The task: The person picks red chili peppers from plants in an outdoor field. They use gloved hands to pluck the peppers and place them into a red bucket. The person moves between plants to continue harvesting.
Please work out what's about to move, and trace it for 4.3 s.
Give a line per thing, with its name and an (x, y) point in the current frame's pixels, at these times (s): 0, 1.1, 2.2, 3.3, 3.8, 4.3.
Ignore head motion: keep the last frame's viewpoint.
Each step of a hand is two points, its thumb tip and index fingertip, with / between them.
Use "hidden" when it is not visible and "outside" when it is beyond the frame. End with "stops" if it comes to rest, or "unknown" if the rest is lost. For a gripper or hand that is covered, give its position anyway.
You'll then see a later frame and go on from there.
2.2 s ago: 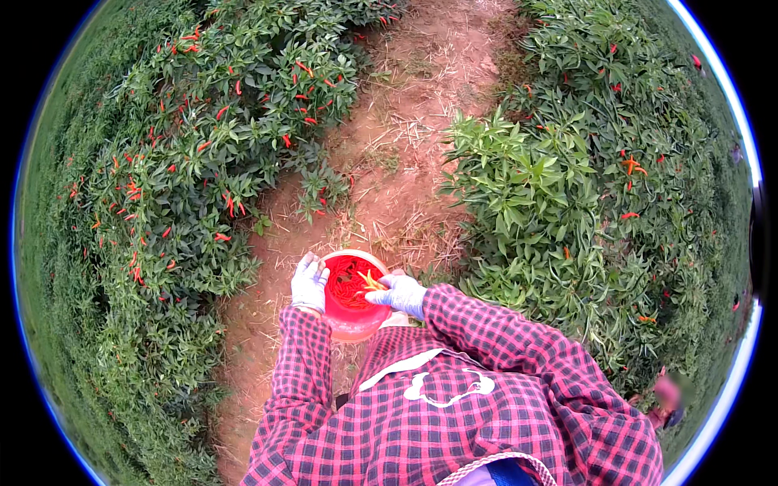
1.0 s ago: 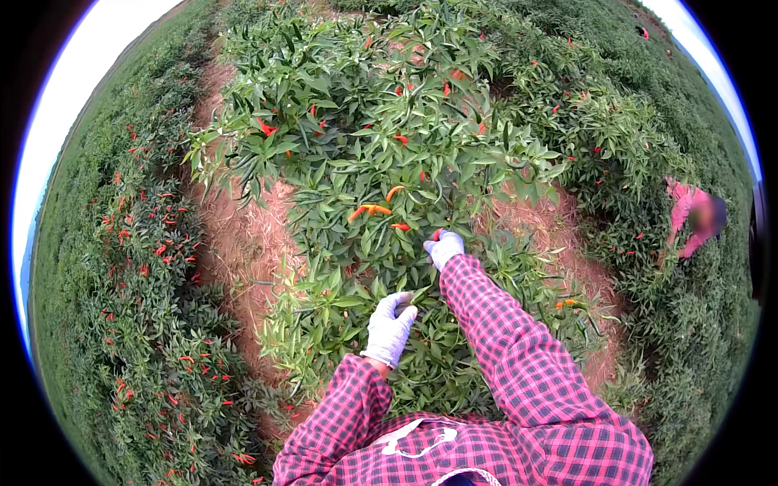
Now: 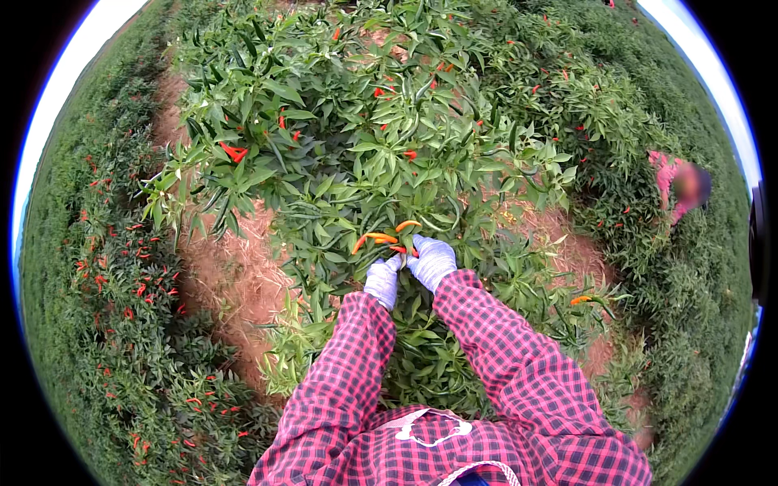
handful of chili peppers: (411, 252) (426, 236) (443, 267) (447, 240) (393, 249) (389, 251)
left hand: (400, 256)/(399, 249) (404, 252)/(406, 246) (386, 266)/(394, 259) (426, 276)/(420, 260) (396, 262)/(391, 245) (404, 260)/(397, 247)
right hand: (406, 257)/(416, 247) (421, 245)/(435, 237) (434, 269)/(428, 267) (445, 238)/(438, 243) (395, 255)/(392, 240) (388, 260)/(392, 242)

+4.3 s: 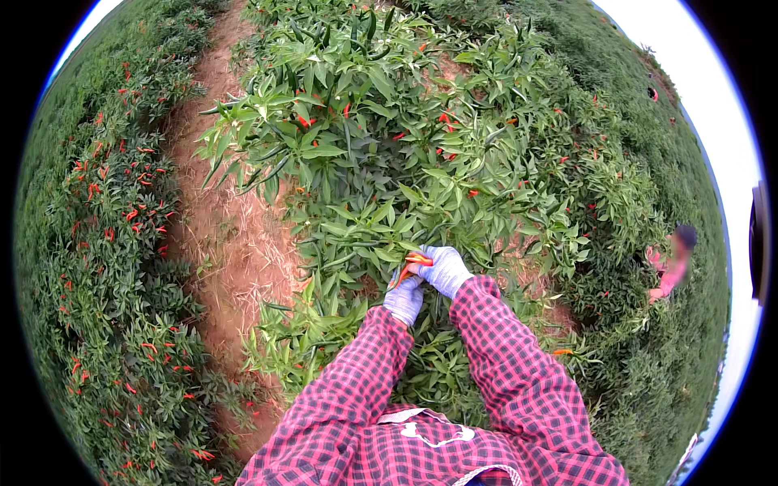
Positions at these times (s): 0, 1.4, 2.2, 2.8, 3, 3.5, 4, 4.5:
handful of chili peppers: (417, 261) (462, 259) (456, 260) (456, 321) (436, 355) (334, 439) hidden hidden
left hand: (419, 274)/(415, 260) (404, 257)/(411, 252) (412, 268)/(412, 264) (436, 349)/(433, 345) (426, 379)/(422, 373) (259, 469)/(258, 467) (299, 482)/(290, 477) (413, 423)/(412, 402)
right hand: (411, 269)/(416, 255) (455, 252)/(446, 252) (440, 269)/(442, 274) (441, 325)/(427, 322) (429, 349)/(413, 353) (337, 451)/(339, 448) (339, 432)/(338, 425) (437, 369)/(437, 353)

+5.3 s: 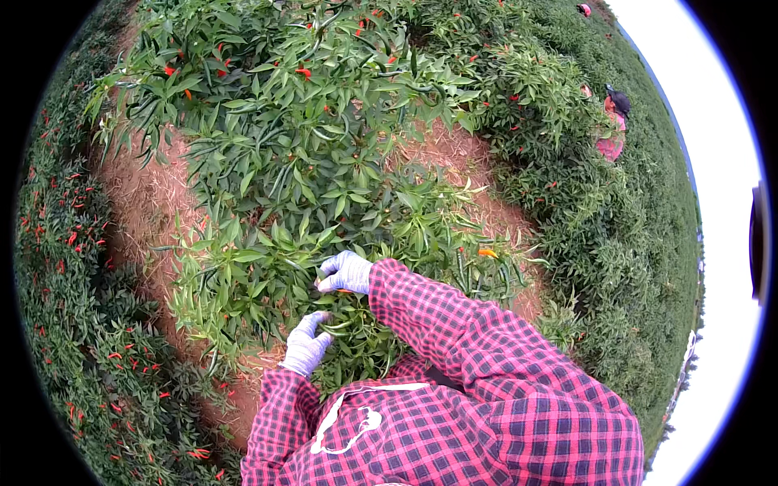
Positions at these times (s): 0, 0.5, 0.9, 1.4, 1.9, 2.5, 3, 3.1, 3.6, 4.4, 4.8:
handful of chili peppers: (344, 290) (345, 299) (352, 219) hidden hidden (280, 294) (323, 255) (335, 244) (413, 177) (391, 149) (393, 148)
leafy chili branch: (249, 279) (250, 267) (279, 280) (285, 318) (300, 337) (273, 349) (297, 315) (296, 294) (340, 125) (319, 138) (312, 141)
left hand: (331, 333)/(328, 315) (203, 256)/(183, 234) (282, 306)/(275, 285) (274, 320)/(268, 306) (251, 347)/(246, 334) (333, 347)/(319, 311) (217, 294)/(202, 264) (268, 273)/(267, 247) (343, 158)/(336, 159) (302, 159)/(321, 154) (288, 163)/(315, 153)
right hand: (323, 290)/(321, 281) (331, 283)/(331, 286) (322, 225)/(323, 222) (291, 287)/(284, 284) (302, 301)/(292, 301) (274, 305)/(275, 298) (301, 279)/(316, 258) (307, 263)/(319, 244) (383, 173)/(379, 174) (373, 153)/(383, 154) (377, 149)/(379, 151)

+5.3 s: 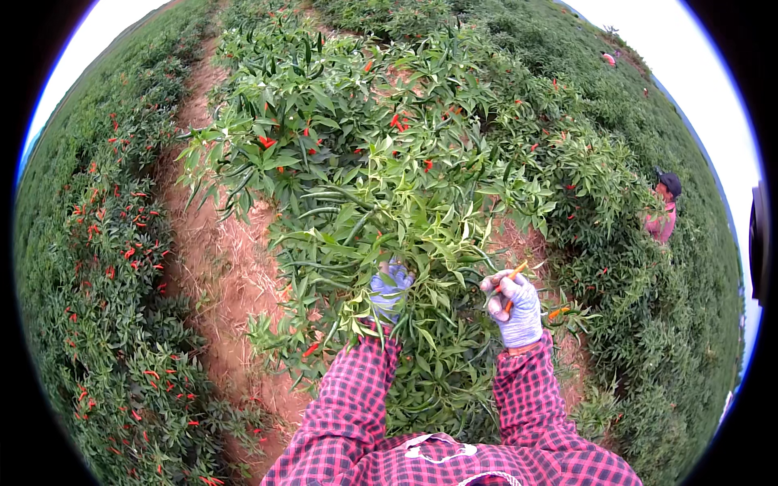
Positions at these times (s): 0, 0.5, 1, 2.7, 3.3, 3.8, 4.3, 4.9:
handful of chili peppers: (509, 287) (438, 259) (456, 269) (377, 296) (314, 240) (333, 241) (347, 244) (371, 232)
leafy chili branch: (399, 243) (414, 239) (417, 242) (464, 294) hidden hidden hidden hidden
left hand: (382, 261)/(388, 254) (401, 271)/(414, 262) (404, 262)/(415, 262) (294, 295)/(297, 286) (320, 252)/(331, 247) (318, 269)/(331, 265) (269, 271)/(275, 264) (294, 300)/(298, 294)
right hand: (504, 280)/(496, 277) (417, 270)/(416, 267) (457, 259)/(452, 270) (371, 294)/(368, 298) (312, 247)/(321, 236) (323, 240)/(327, 248) (338, 251)/(341, 256) (359, 216)/(360, 216)

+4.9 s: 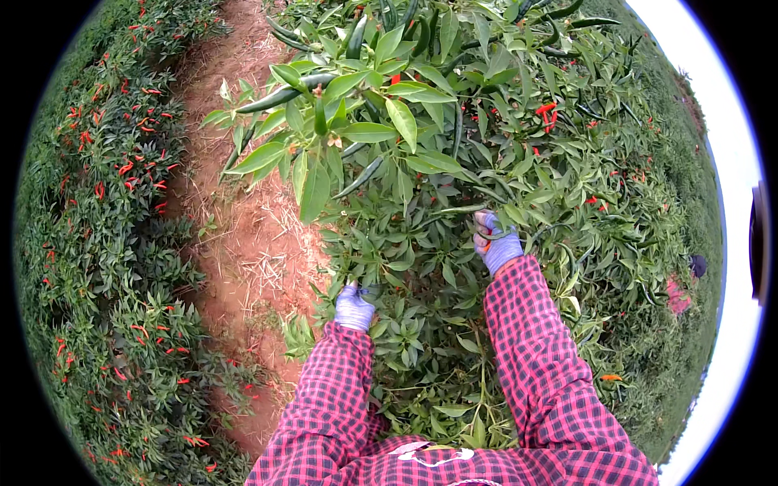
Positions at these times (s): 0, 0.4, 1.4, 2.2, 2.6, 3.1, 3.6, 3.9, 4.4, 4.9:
handful of chili peppers: (489, 238) (531, 243) (507, 289) (526, 298) (563, 340) (583, 316) (597, 352) (639, 383) (594, 292) (541, 223)
leafy chili branch: (529, 213) (570, 216) (603, 271) (564, 272) (555, 246) (574, 250) (586, 297) (605, 325) (580, 390) (521, 401)
left hand: (352, 277)/(358, 270) (447, 277)/(441, 274) (499, 329)/(507, 313) (483, 283)/(486, 279) (556, 224)/(560, 216) (536, 284)/(537, 269) (542, 325)/(541, 320) (571, 355)/(568, 342) (561, 388)/(564, 364) (527, 434)/(538, 404)
right hand: (481, 212)/(480, 212) (541, 214)/(531, 214) (503, 299)/(502, 282) (521, 297)/(515, 298) (560, 345)/(552, 339) (575, 319)/(589, 302) (590, 355)/(584, 351) (641, 381)/(639, 374) (598, 273)/(592, 274) (529, 228)/(540, 228)

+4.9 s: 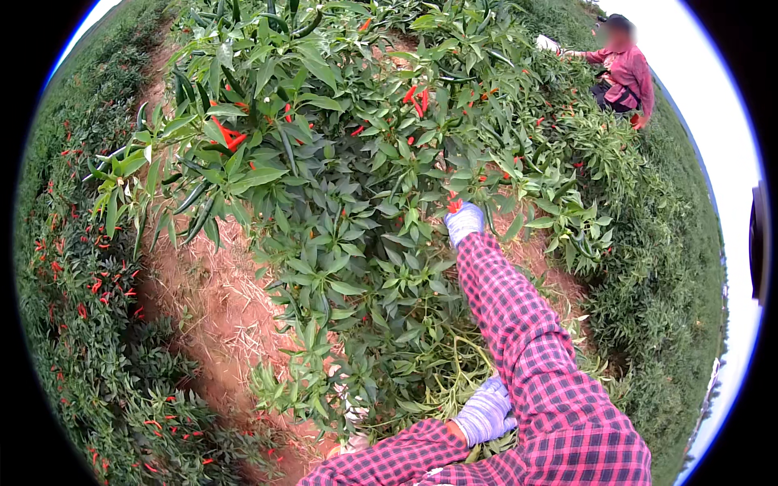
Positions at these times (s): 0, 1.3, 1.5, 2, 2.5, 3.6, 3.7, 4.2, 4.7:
handful of chili peppers: (455, 204) outside outside outside hidden hidden hidden hidden hidden
left hand: (515, 421)/(517, 386) outside outside outside outside outside outside outside outside
right hand: (444, 214)/(457, 209) outside outside outside outside/(341, 476) (323, 482)/(323, 481) (326, 480)/(326, 479) outside outside

